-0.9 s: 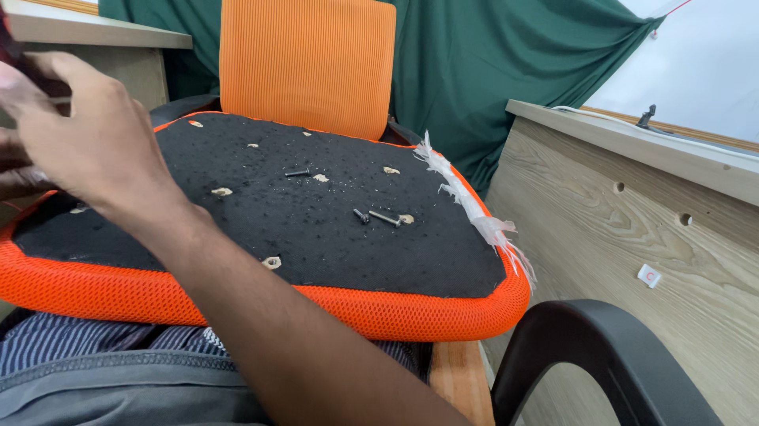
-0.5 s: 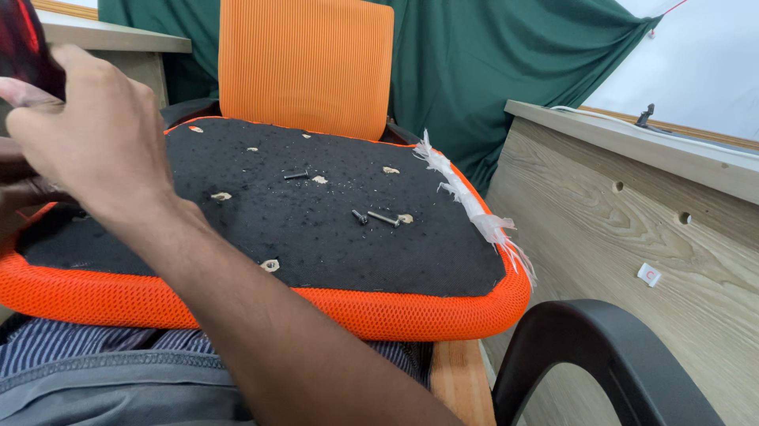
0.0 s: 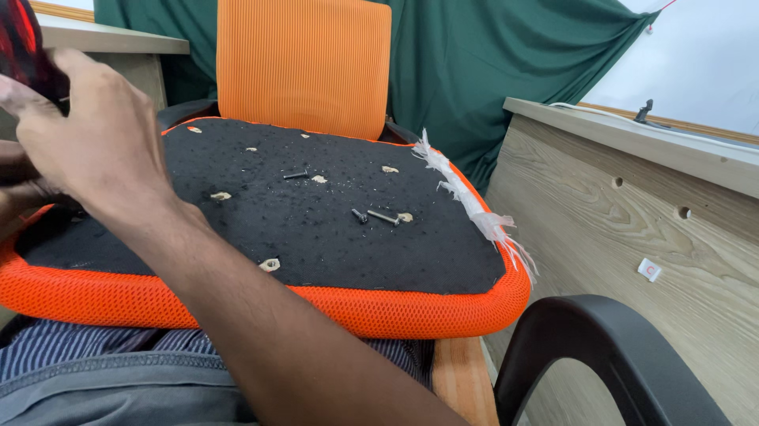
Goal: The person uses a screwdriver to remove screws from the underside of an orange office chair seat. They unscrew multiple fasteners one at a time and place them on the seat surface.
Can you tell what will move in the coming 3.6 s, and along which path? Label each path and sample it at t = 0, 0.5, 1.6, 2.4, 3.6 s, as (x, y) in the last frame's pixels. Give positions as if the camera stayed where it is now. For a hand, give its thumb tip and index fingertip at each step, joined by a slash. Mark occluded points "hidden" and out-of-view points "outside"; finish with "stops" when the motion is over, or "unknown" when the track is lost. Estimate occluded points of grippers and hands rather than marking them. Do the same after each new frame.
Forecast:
red and black screwdriver: (45, 83) (57, 78) (19, 91) (27, 82) (50, 80)
left hand: (78, 181)/(92, 174) (78, 179)/(85, 171) (78, 176)/(89, 166) (80, 182)/(78, 173) (72, 164)/(84, 163)
right hand: (7, 87)/(37, 81) (27, 87)/(37, 85) (16, 93)/(16, 71) (13, 89)/(19, 84) (15, 88)/(48, 83)

